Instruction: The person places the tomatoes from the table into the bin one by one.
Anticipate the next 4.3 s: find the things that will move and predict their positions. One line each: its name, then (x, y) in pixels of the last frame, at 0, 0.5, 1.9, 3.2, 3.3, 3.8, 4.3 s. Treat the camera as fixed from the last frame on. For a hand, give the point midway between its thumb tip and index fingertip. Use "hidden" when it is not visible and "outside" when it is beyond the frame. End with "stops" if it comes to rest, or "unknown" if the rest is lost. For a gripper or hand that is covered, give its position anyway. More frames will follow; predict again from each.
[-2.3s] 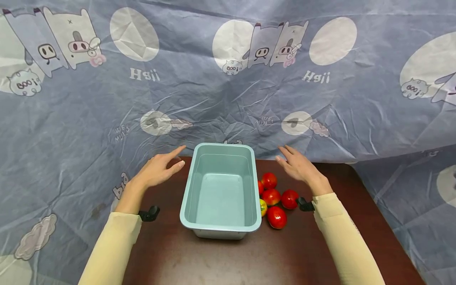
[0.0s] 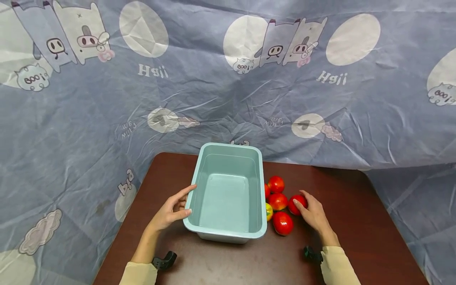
red tomato: (297, 204) (298, 204) (298, 204) (284, 193) (282, 193) (272, 192) (263, 194)
right hand: (302, 196) (301, 201) (302, 202) (289, 191) (287, 191) (277, 192) (268, 193)

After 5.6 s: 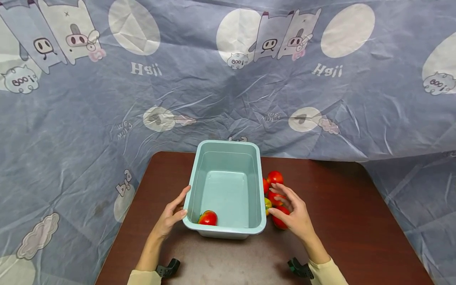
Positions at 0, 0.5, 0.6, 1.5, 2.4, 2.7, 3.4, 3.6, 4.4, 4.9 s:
red tomato: (280, 218) (280, 218) (280, 218) (281, 217) (284, 216) (285, 211) (283, 205) (282, 203) (278, 198) (271, 196)
right hand: (278, 198) (282, 208) (284, 211) (288, 219) (290, 216) (291, 212) (289, 206) (289, 204) (288, 199) (284, 199)

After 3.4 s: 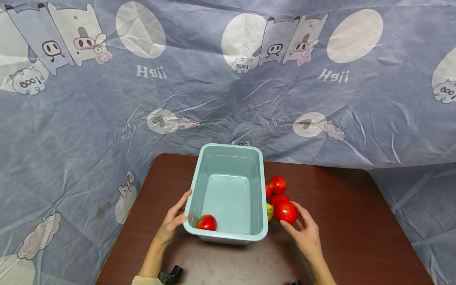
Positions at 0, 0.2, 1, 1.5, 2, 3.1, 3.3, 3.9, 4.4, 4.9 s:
red tomato: (286, 212) (285, 211) (283, 206) (279, 204) (272, 204) (212, 196) stops
right hand: (292, 212) (292, 211) (291, 205) (287, 205) (281, 206) (278, 209) (280, 208) (279, 207) (276, 207) (273, 207)

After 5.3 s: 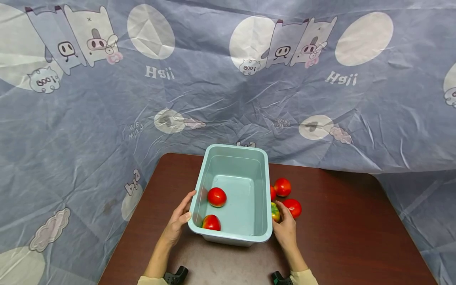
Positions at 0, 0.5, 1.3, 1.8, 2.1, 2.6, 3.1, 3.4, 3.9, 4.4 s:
yellow-red tomato with green stem: (276, 212) (275, 213) (278, 211) (283, 207) (285, 206) (286, 204) (286, 201) (287, 201) (281, 202) (264, 206)
right hand: (277, 209) (278, 211) (282, 211) (289, 207) (291, 205) (293, 203) (294, 201) (295, 202) (289, 202) (278, 205)

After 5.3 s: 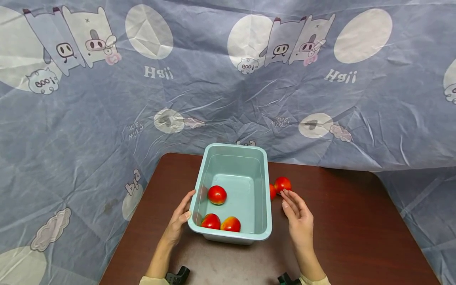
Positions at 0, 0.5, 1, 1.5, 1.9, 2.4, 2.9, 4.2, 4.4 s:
red tomato: (294, 206) (294, 206) (294, 206) (294, 206) (292, 207) (292, 206) (290, 206) (288, 198) (287, 197)
right hand: (291, 197) (297, 195) (299, 197) (304, 198) (304, 200) (300, 203) (299, 202) (297, 195) (297, 195)

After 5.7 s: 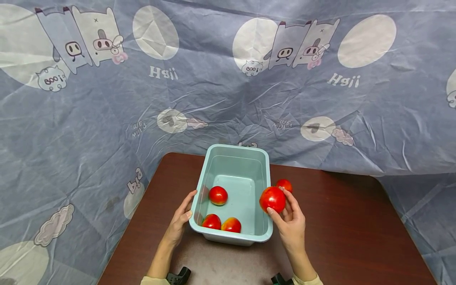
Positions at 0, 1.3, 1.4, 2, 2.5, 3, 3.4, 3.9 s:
red tomato: (273, 200) (226, 179) stops
right hand: (281, 199) (288, 194) (286, 194) (280, 192) (277, 191) (276, 191) (276, 193) (281, 192)

